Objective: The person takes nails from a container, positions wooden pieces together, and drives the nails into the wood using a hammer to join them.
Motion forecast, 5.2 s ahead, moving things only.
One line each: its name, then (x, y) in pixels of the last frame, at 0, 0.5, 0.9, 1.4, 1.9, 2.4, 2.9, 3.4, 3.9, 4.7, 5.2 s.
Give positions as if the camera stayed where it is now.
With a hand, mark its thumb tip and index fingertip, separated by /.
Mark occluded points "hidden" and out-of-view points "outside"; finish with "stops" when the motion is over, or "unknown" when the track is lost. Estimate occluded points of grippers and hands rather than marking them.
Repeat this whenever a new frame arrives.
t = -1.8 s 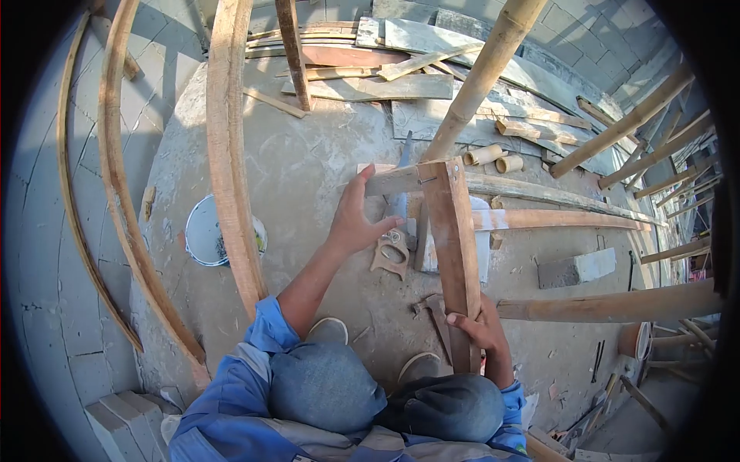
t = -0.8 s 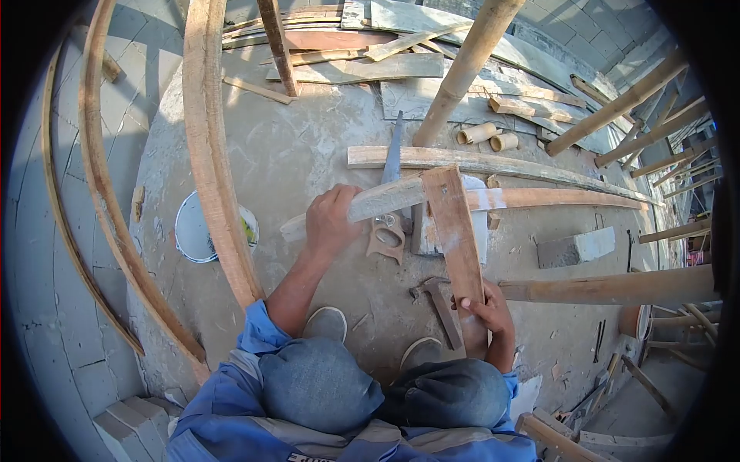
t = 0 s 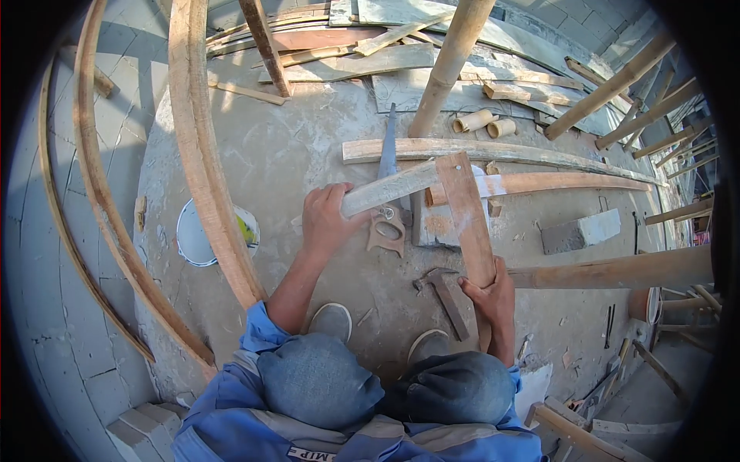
L-shaped joined wooden beams: (467, 214) (463, 214) (463, 218) (458, 223) (460, 220) (459, 216) (453, 219) (454, 218) (451, 218) (469, 211) (467, 225)
left hand: (367, 213)/(352, 188) (351, 215)/(344, 198) (343, 212)/(342, 203) (343, 217)/(341, 204) (348, 218)/(343, 199) (359, 219)/(350, 193) (358, 218)/(348, 193) unknown
right hand: (461, 282)/(486, 263) (463, 287)/(485, 262) (462, 290)/(484, 266) (459, 288)/(482, 266) (459, 288)/(483, 267) (458, 286)/(484, 265) (451, 287)/(479, 264) (448, 286)/(478, 264) (447, 288)/(478, 266) (461, 261)/(488, 248) (434, 280)/(449, 263)

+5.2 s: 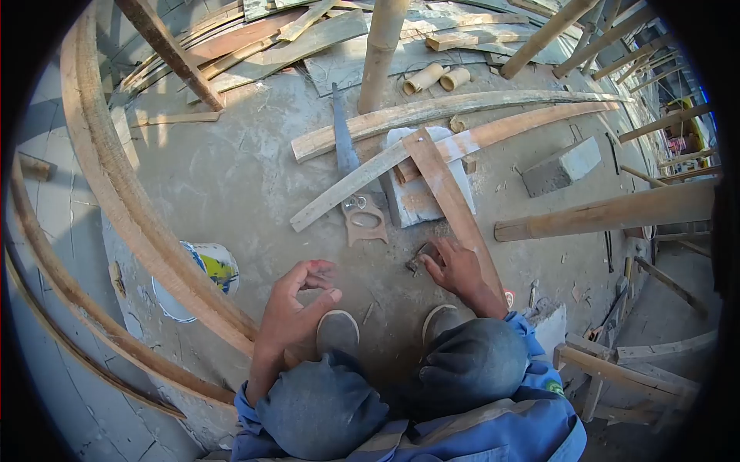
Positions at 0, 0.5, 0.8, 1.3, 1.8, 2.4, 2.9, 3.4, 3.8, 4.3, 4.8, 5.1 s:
L-shaped joined wooden beams: (445, 188) (445, 188) (445, 188) (445, 188) (445, 188) (437, 180) (438, 194) (467, 172) (630, 166) hidden (617, 389) (558, 422)
claw hammer: (424, 256) (424, 256) (424, 256) (435, 261) (440, 276) (480, 247) (486, 246) (510, 242) (665, 302) hidden (627, 428) (570, 421)
left hand: (334, 295)/(329, 268) (357, 295)/(347, 273) (357, 301)/(348, 275) (352, 301)/(347, 276) (359, 296)/(349, 273) (358, 280)/(355, 259) (382, 246)/(372, 225) (397, 195)/(383, 156) unknown
right hand: (427, 262)/(438, 239) (609, 283)/(643, 217) (497, 244)/(507, 217) (431, 290)/(446, 264) (440, 290)/(448, 277) (467, 256)/(487, 241) (462, 254)/(489, 223) (497, 252)/(514, 224) (647, 317)/(661, 276) unknown

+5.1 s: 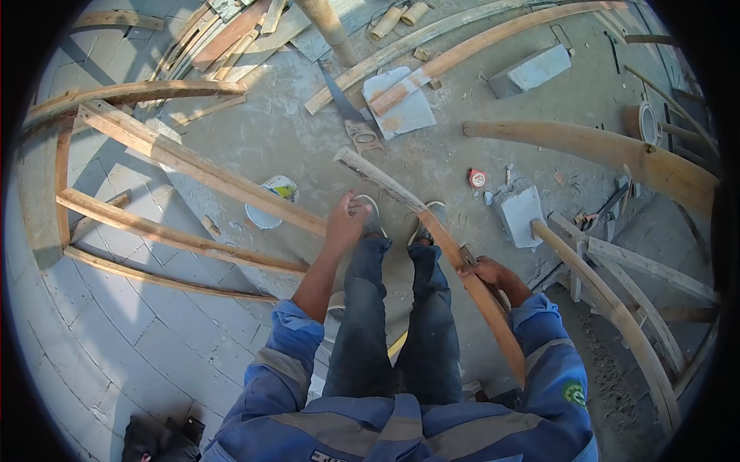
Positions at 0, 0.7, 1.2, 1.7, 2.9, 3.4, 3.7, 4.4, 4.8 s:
L-shaped joined wooden beams: (457, 261) (489, 240) (452, 206) (451, 181) (464, 158) (475, 128) (480, 162) (477, 148) (467, 129)
claw hammer: (472, 266) (479, 210) (444, 165) (360, 143) (408, 157) stops
left hand: (366, 207)/(357, 193) (508, 314)/(510, 287) (491, 271)/(487, 253) (486, 220)/(482, 193) (377, 174)/(368, 158) (373, 184)/(367, 172) (377, 192)/(371, 182) (378, 185)/(372, 174) (378, 183)/(370, 172)
right hand: (459, 274)/(464, 275) (472, 222)/(482, 219) (430, 172)/(443, 164) (347, 151)/(367, 148) (407, 162)/(407, 151) (405, 165)/(410, 155) (407, 169)/(411, 159) (408, 161)/(414, 154) (406, 161)/(413, 151)

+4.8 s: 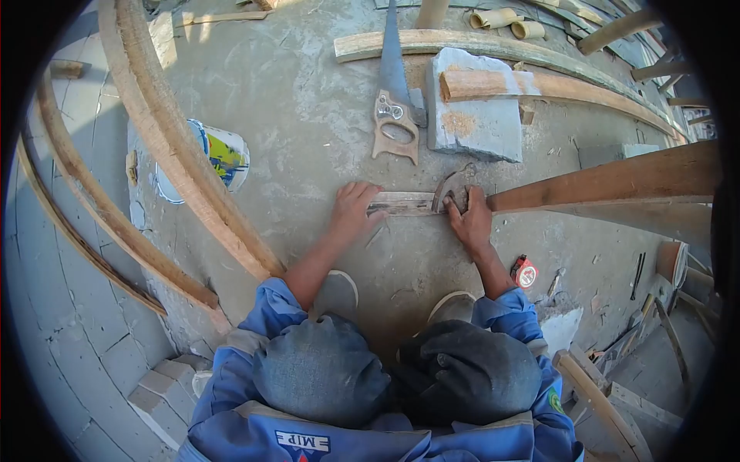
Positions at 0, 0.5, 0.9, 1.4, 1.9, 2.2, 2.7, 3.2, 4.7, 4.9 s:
L-shaped joined wooden beams: (567, 189) (557, 195) (567, 193) (566, 211) (570, 204) (568, 199) (573, 211) (569, 162) (543, 69) (539, 59)
claw hammer: (456, 196) (458, 198) (464, 199) (462, 202) (454, 201) (453, 199) (459, 207) (470, 214) (480, 262) (480, 262)
long metal nail: hidden hidden hidden hidden hidden (114, 198) (441, 174) (464, 181) hidden (422, 176)
left hand: (383, 216)/(381, 191) (382, 220)/(376, 193) (215, 274)/(232, 238) (210, 162)/(211, 162) (179, 167)/(177, 157) (134, 200)/(137, 182) (444, 182)/(445, 179) (452, 196)/(451, 190) (434, 178)/(432, 170) (414, 186)/(412, 177)
right hand: (448, 201)/(466, 190) (446, 207)/(463, 193) (449, 206)/(466, 190) (448, 209)/(467, 193) (444, 208)/(463, 194) (443, 209)/(463, 195) (454, 213)/(469, 197) (463, 221)/(481, 205) (523, 157)/(563, 140) (505, 131)/(542, 118)

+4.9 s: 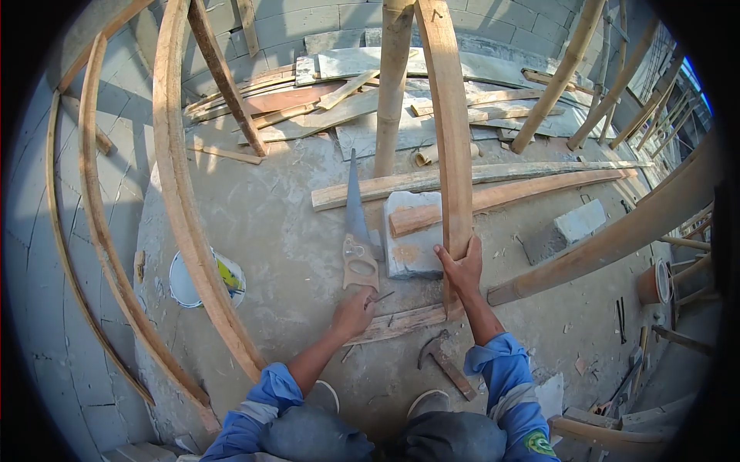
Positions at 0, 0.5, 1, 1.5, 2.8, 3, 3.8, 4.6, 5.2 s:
L-shaped joined wooden beams: (456, 185) (445, 181) (448, 240) (448, 240) (503, 314) (496, 344) (448, 369) (414, 410) (429, 404)
long metal nail: (380, 298) (357, 319) (352, 314) (396, 305) (341, 321) (337, 318) (316, 294) (324, 297) (324, 293)
left hand: (375, 306)/(373, 299) (359, 326)/(359, 318) (347, 308)/(350, 308) (400, 303)/(399, 298) (341, 327)/(334, 307) (338, 321)/(333, 304) (322, 300)/(311, 287) (329, 298)/(326, 290) (330, 299)/(329, 296)
right hand: (437, 250)/(466, 231) (432, 241)/(454, 228) (459, 319)/(477, 308) (444, 377)/(458, 363) (499, 322)/(532, 289) (479, 372)/(521, 319) (440, 403)/(472, 324) (381, 461)/(360, 424) outside/(374, 429)

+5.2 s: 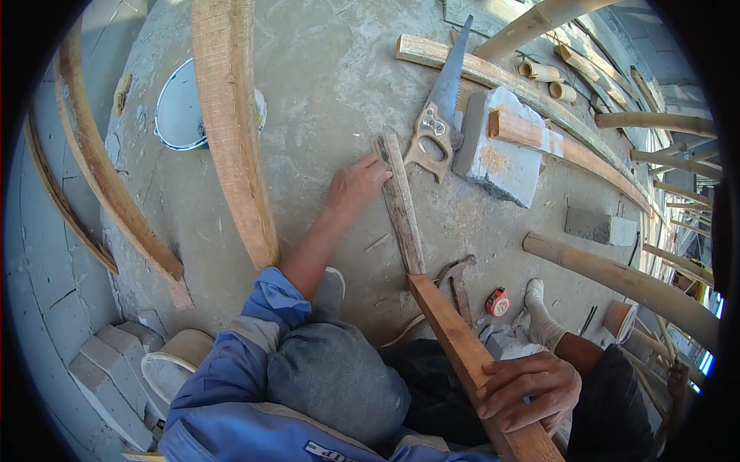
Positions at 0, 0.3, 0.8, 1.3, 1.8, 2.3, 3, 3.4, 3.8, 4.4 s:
claw hammer: (459, 289) (459, 289) (461, 288) (474, 275) (459, 222) (512, 221) (544, 254) (472, 215) (464, 223) (446, 211)
long metal nail: (386, 165) (389, 164) (394, 160) (390, 171) (406, 176) stops
left hand: (389, 175)/(385, 169) (374, 173)/(376, 163) (392, 165)/(394, 153) (394, 177)/(394, 169) (406, 178)/(402, 171) (403, 182)/(399, 176) (402, 181)/(399, 176) (401, 187)/(398, 174) (403, 207)/(390, 148) (398, 201)/(389, 143)
right hand: (522, 461)/(498, 422) (576, 354)/(524, 301) (452, 306)/(476, 295) (473, 299)/(483, 291) (464, 246)/(466, 239) (497, 253)/(502, 227) (508, 267)/(507, 240) (466, 241)/(473, 229) (453, 245)/(459, 237) (450, 237)/(457, 229)

